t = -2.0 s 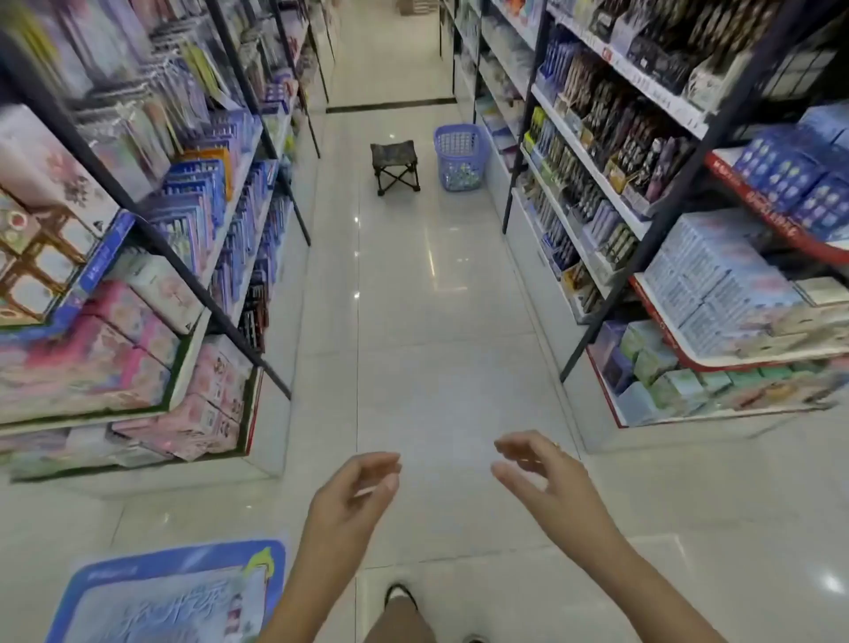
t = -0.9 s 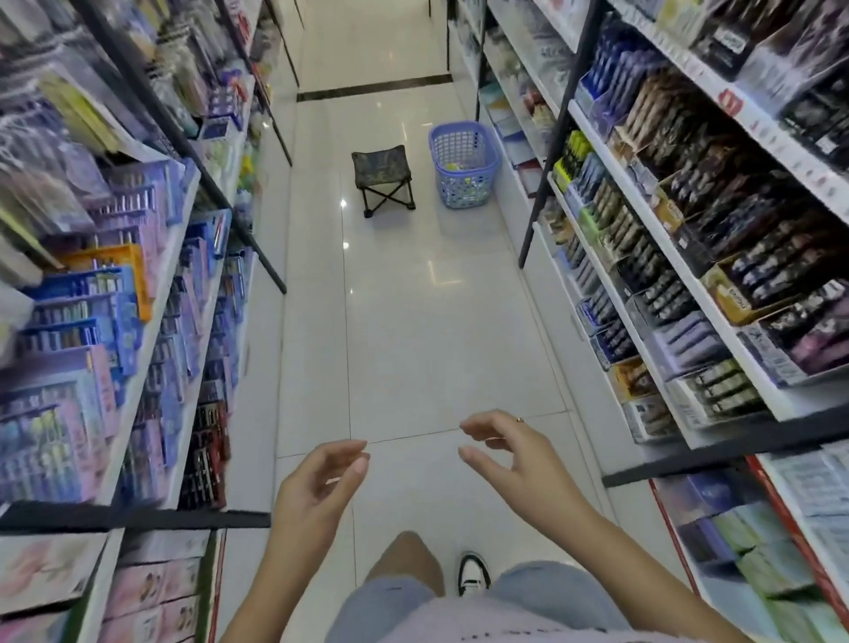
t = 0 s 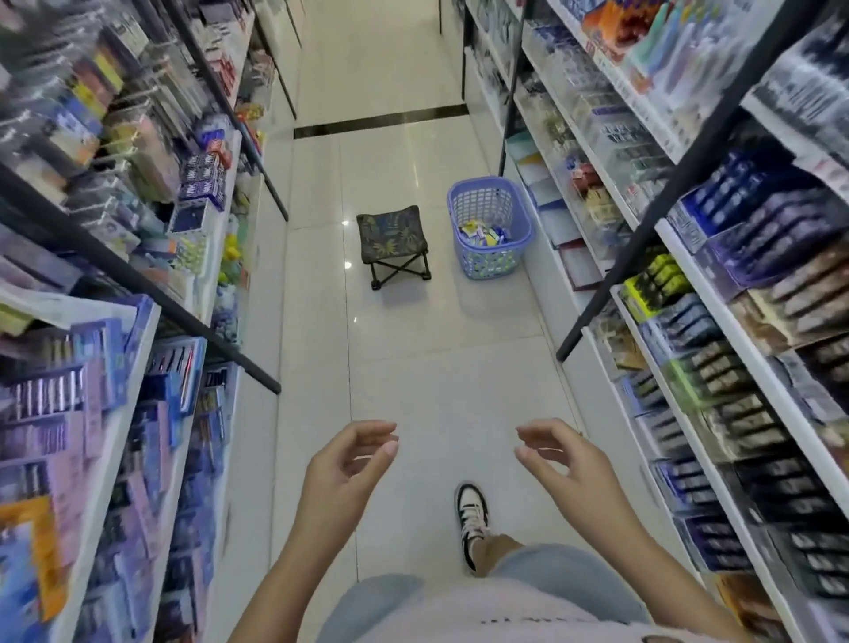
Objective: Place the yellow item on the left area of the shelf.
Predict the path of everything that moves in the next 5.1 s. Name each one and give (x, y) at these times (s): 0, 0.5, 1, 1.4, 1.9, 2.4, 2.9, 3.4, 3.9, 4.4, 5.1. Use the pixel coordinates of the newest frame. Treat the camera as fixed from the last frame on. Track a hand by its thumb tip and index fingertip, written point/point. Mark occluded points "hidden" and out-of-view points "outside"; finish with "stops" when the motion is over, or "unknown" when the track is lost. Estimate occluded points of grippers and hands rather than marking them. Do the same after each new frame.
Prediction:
left hand: (394, 446)/(395, 433) (372, 263)/(374, 251) (364, 135)/(366, 127) (354, 82)/(355, 77) (363, 46)/(366, 42) (445, 43)/(448, 44) (480, 127)/(482, 130) (481, 213)/(485, 211) (484, 226)/(488, 226) (486, 226)/(491, 227) (486, 232)/(488, 235)
right hand: (517, 450)/(514, 435) (432, 242)/(430, 227) (439, 161)/(436, 152) (401, 77)/(399, 69) (407, 79)/(407, 69) (479, 81)/(482, 77) (502, 142)/(509, 148) (493, 216)/(501, 217) (484, 223)/(501, 215) (490, 227)/(496, 221) (490, 221)/(499, 222)

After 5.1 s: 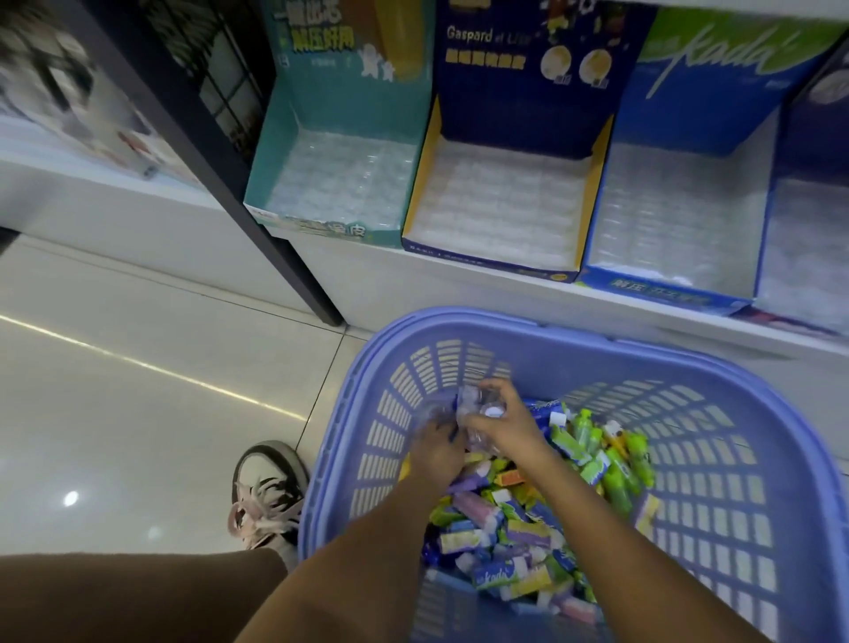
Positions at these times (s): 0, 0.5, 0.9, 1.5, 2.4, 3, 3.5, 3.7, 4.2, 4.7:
bunch of clear plastic cases: (463, 408) (439, 427) (446, 441) (476, 435) (471, 432) (472, 446) (458, 449) (452, 451) (437, 455) (437, 455)
left hand: (462, 433)/(454, 423) (508, 455)/(506, 443) (465, 480)/(459, 475) (447, 426)/(457, 424) (420, 452)/(423, 445) (441, 431)/(442, 418) (480, 444)/(511, 417) (469, 466)/(495, 423) (478, 535)/(464, 487) (504, 439)/(485, 456)
right hand: (460, 415)/(474, 388) (440, 401)/(437, 402) (475, 440)/(471, 437) (417, 522)/(433, 517) (410, 504)/(407, 491) (389, 563)/(405, 538) outside/(464, 591) outside/(493, 589) (591, 610)/(559, 569) (640, 581)/(607, 514)

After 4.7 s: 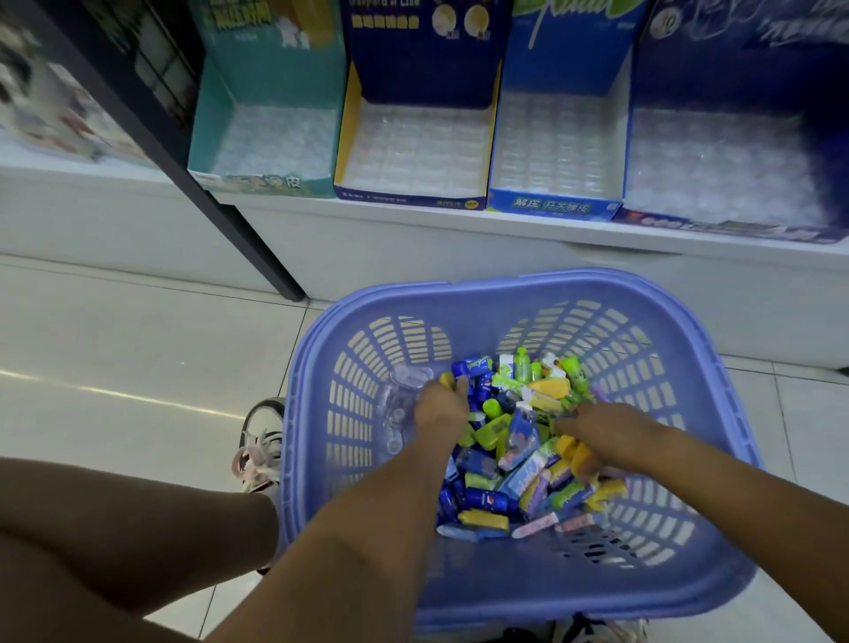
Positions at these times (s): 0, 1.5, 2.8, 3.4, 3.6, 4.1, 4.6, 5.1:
yellow plastic eraser case: hidden (513, 277) (331, 88) (322, 89) (320, 75) stops
yellow plastic eraser case: hidden (487, 308) (258, 183) (256, 188) (235, 181) (294, 107) (317, 94) (319, 105)
yellow plastic eraser case: hidden (449, 297) (209, 194) (206, 199) (201, 197) (220, 189) (231, 195) (224, 183)
green and blue Kada eraser: hidden (487, 360) (253, 234) (251, 240) (251, 238) (258, 237) (262, 239) (256, 244)
left hand: (460, 375)/(447, 396) (476, 277)/(513, 283) (223, 159)/(233, 157) (222, 164)/(225, 160) (215, 161)/(223, 159) (203, 159)/(233, 159) (223, 179)/(237, 162) (207, 163)/(235, 154)
right hand: (582, 471)/(554, 425) (502, 283)/(497, 276) (326, 79)/(323, 59) (284, 71)/(305, 56) (202, 184)/(252, 176) (239, 108)/(301, 107) (320, 99)/(320, 67) (320, 87)/(326, 77)

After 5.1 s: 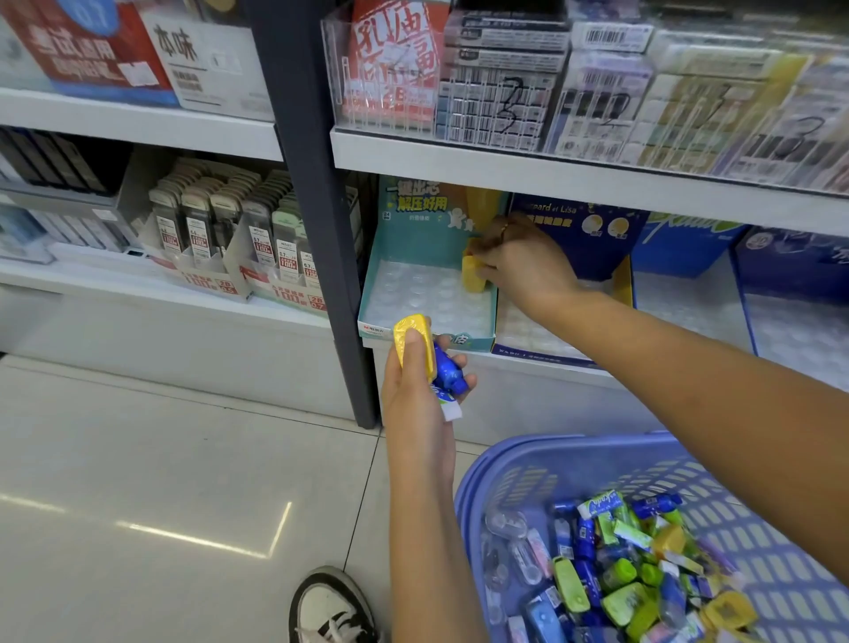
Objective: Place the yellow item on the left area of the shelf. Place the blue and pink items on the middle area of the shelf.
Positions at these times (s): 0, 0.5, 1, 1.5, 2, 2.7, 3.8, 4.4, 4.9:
yellow plastic eraser case: (414, 343) (427, 355) (490, 263) (475, 278) stops
blue bottle-shaped eraser: (450, 374) (447, 390) (451, 373) (437, 366) (437, 353) (744, 354) outside stops
green and blue Kada eraser: (448, 404) (445, 429) (454, 407) (441, 403) (438, 400) (718, 411) (803, 398) (787, 345) (654, 253)
left hand: (414, 329)/(435, 321) (418, 345)/(459, 340) (442, 350)/(451, 335) (435, 355)/(427, 332) (428, 344)/(441, 336) (722, 343)/(720, 329) (817, 379)/(833, 384) (766, 316)/(800, 353) (726, 394)/(701, 334)
right hand: (479, 260)/(477, 251) (469, 340)/(412, 304) (486, 259)/(491, 237) (475, 274)/(471, 248) (484, 268)/(469, 235) (746, 382)/(769, 345) outside (808, 335)/(789, 324) (664, 234)/(667, 239)

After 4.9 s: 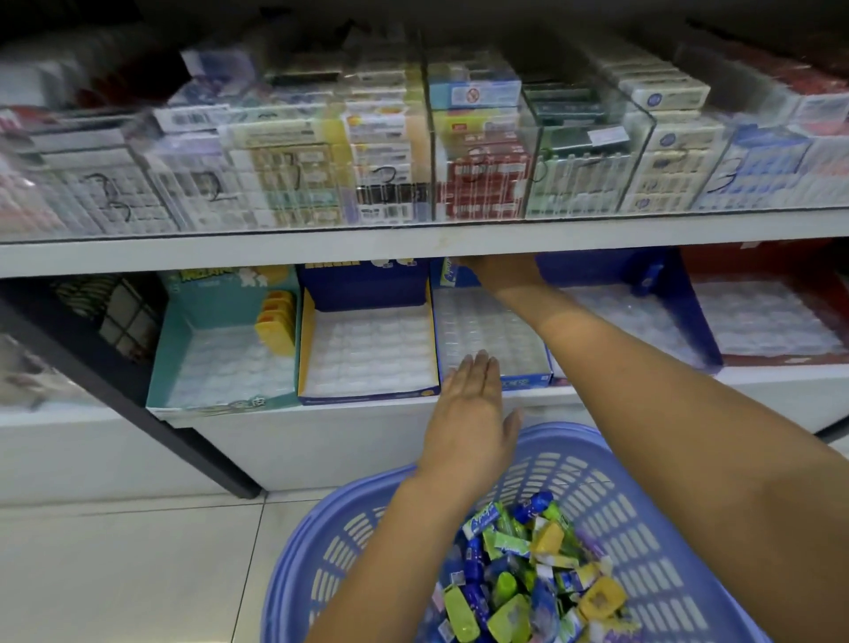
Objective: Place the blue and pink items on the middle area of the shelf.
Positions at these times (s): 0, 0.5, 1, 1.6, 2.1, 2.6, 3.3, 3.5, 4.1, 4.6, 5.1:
pink Kada eraser: hidden hidden hidden hidden hidden (520, 576) (507, 405) (519, 335) (491, 263) stops
light blue Kada eraser: hidden hidden hidden hidden hidden (547, 610) (470, 463) (442, 427) (476, 378) (486, 377) (487, 380)
lime green eraser case: hidden hidden hidden hidden hidden hidden hidden (462, 426) (495, 381) (504, 381) (505, 386)
bunch of blue bottle-shaped erasers: hidden hidden hidden hidden hidden (460, 608) (450, 506) (420, 470) (460, 416) (469, 415) (470, 418)
left hand: (515, 397)/(491, 343) (515, 401)/(492, 343) (490, 446)/(490, 462) outside outside (472, 573)/(476, 582) (477, 449)/(483, 442) (444, 413)/(441, 413) (479, 370)/(476, 368) (490, 370)/(484, 367) (489, 376)/(482, 368)
right hand: (451, 253)/(459, 256) (443, 264)/(453, 263) (482, 415)/(490, 409) outside/(490, 603) outside/(521, 630) (523, 585)/(528, 594) (499, 424)/(491, 436) (527, 338)/(507, 331) (489, 253)/(488, 265) (476, 264)/(492, 273) (494, 256)/(500, 260)

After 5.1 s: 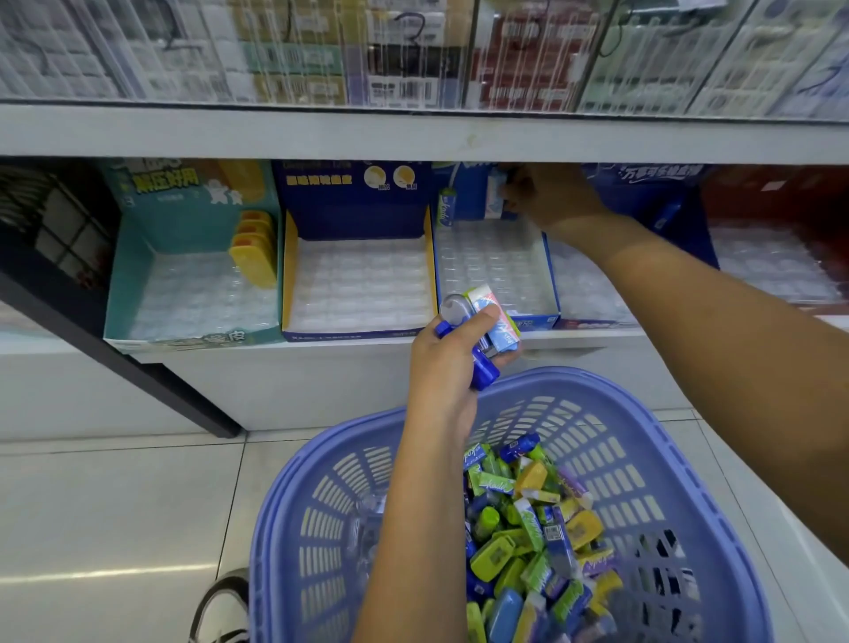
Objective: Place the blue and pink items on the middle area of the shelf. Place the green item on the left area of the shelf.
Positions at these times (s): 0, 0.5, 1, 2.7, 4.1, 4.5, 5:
pink Kada eraser: (495, 195) (487, 202) (488, 209) hidden (485, 210) stops
light blue Kada eraser: (494, 320) (493, 317) (492, 318) (490, 213) stops
lime green eraser case: (513, 326) (512, 323) (512, 325) (478, 321) (331, 322) (174, 232) (164, 241)
bunch of blue bottle-shaped erasers: (474, 359) (472, 358) (470, 358) (462, 362) (318, 373) (189, 390) (171, 411)
left hand: (497, 315)/(489, 306) (495, 313)/(486, 307) (495, 313)/(488, 307) (476, 311)/(470, 308) (311, 311)/(318, 298) (167, 325)/(170, 312) (152, 353)/(159, 351)
right hand: (504, 184)/(509, 190) (494, 189)/(493, 182) (513, 203)/(510, 192) (489, 195)/(490, 194) (337, 339)/(275, 275) (167, 242)/(148, 194) (147, 260)/(155, 225)

